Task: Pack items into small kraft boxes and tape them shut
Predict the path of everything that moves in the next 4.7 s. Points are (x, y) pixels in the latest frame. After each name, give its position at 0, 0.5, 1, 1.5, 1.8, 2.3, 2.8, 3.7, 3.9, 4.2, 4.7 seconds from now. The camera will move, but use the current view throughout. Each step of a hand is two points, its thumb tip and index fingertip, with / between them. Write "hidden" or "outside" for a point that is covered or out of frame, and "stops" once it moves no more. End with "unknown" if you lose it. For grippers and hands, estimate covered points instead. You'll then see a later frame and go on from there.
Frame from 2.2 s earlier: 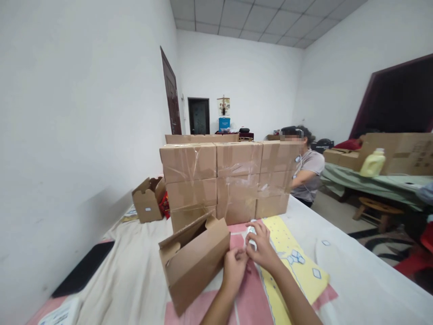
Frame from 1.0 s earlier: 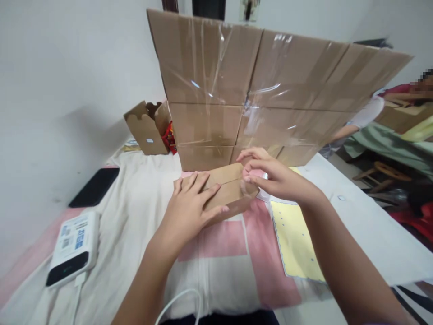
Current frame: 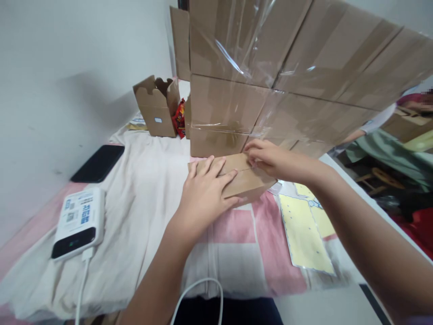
small kraft box: (233, 181) (232, 180) (232, 177) (231, 179) (229, 181) (222, 186) stops
small blue-edged label sticker: hidden hidden hidden hidden hidden hidden hidden hidden hidden (323, 203) (342, 204)
strip of clear tape: (251, 163) (251, 164) (254, 168) (250, 169) (252, 170) (254, 173) (254, 173) (254, 173) (254, 173) (254, 173) hidden
left hand: (240, 197)/(236, 171) (241, 197)/(234, 172) (240, 198)/(234, 173) (238, 197)/(234, 173) (237, 196)/(231, 173) (290, 236)/(309, 219) (304, 255)/(307, 239) stops
right hand: (253, 164)/(253, 170) (249, 166)/(255, 146) (250, 174)/(257, 150) (248, 160)/(261, 143) (307, 175)/(305, 173) (326, 208)/(321, 199) (320, 204)/(315, 199) (321, 203)/(316, 200) (319, 203)/(315, 204) (326, 202)/(324, 204) (346, 203)/(337, 204)

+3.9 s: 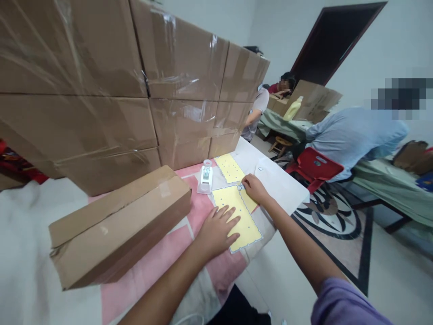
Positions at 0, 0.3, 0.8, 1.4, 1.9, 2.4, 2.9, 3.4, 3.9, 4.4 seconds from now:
small kraft box: (120, 227) (120, 227) (120, 227) (144, 212) (143, 212) (144, 212) (140, 213) (141, 209) (150, 201) (150, 198)
small blue-edged label sticker: hidden (246, 180) (248, 181) (191, 174) (187, 149) (182, 164) (182, 167) (182, 166) (185, 167) (188, 164)
left hand: (240, 233)/(241, 218) (239, 233)/(241, 218) (239, 232)/(240, 218) (156, 183)/(152, 172) (161, 174)/(164, 176) (162, 177)/(160, 179) (171, 189)/(170, 186) (170, 197)/(171, 185) (166, 195)/(167, 182) (174, 195)/(169, 175)
right hand: (244, 181)/(243, 183) (248, 178)/(247, 181) (248, 179)/(246, 181) (193, 185)/(196, 174) (185, 171)/(191, 154) (181, 183)/(186, 169) (180, 185)/(186, 170) (180, 186)/(185, 170) (180, 186)/(188, 170) (181, 183)/(191, 168)

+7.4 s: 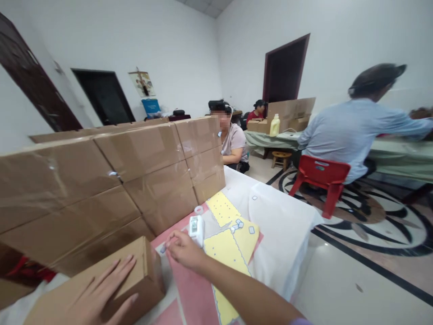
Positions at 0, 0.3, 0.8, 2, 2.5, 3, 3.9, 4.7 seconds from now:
small kraft box: (105, 289) (84, 308) (90, 289) (99, 284) (88, 293) (77, 305) (118, 250) (259, 180)
small blue-edged label sticker: (163, 248) (163, 247) (162, 260) (153, 269) (148, 276) hidden hidden hidden
left hand: (125, 296)/(129, 265) (120, 298)/(126, 266) (124, 255)/(128, 252) (125, 268)/(131, 261) (125, 264)/(129, 261) (121, 273)/(127, 266) outside/(235, 297) outside/(239, 283)
right hand: (163, 245)/(167, 245) (163, 243)/(166, 247) (161, 253)/(165, 257) (152, 265)/(160, 263) (153, 281)/(146, 278) (141, 295)/(148, 248) (161, 276)/(167, 227) (266, 189)/(272, 176)

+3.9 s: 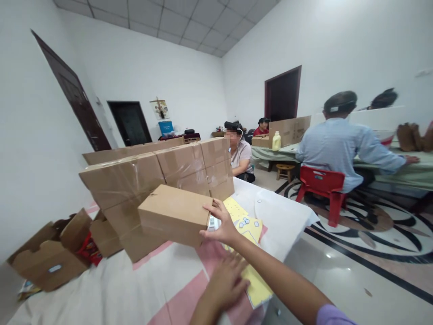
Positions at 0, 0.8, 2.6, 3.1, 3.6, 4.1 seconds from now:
small kraft box: (177, 217) (262, 186) hidden hidden hidden hidden
small kraft box: (51, 255) (51, 255) hidden (57, 294) (157, 277) hidden
blue and yellow snack packet: hidden hidden hidden outside (92, 320) hidden
right hand: (201, 234)/(202, 206) (268, 192)/(273, 182) unknown

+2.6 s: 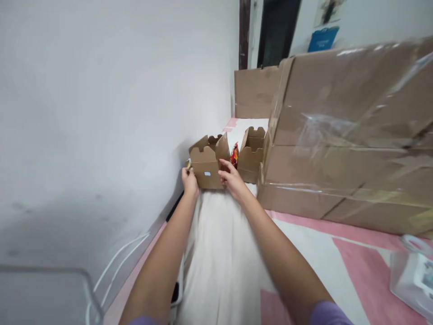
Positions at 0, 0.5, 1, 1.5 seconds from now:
small kraft box: hidden (233, 235) (327, 318) hidden
blue and yellow snack packet: hidden (160, 221) (234, 250) hidden

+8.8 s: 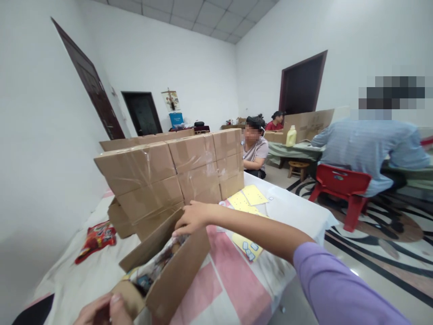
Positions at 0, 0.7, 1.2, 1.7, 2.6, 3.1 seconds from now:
small kraft box: (166, 271) (167, 268) (187, 267) (185, 272) (186, 267) hidden
strip of clear tape: hidden hidden hidden hidden (202, 233) (198, 251)
right hand: (171, 241)/(175, 235) (183, 235)/(181, 233) (211, 237)/(198, 239) (209, 239)/(208, 217) (209, 237)/(205, 220) (245, 152)/(244, 149)

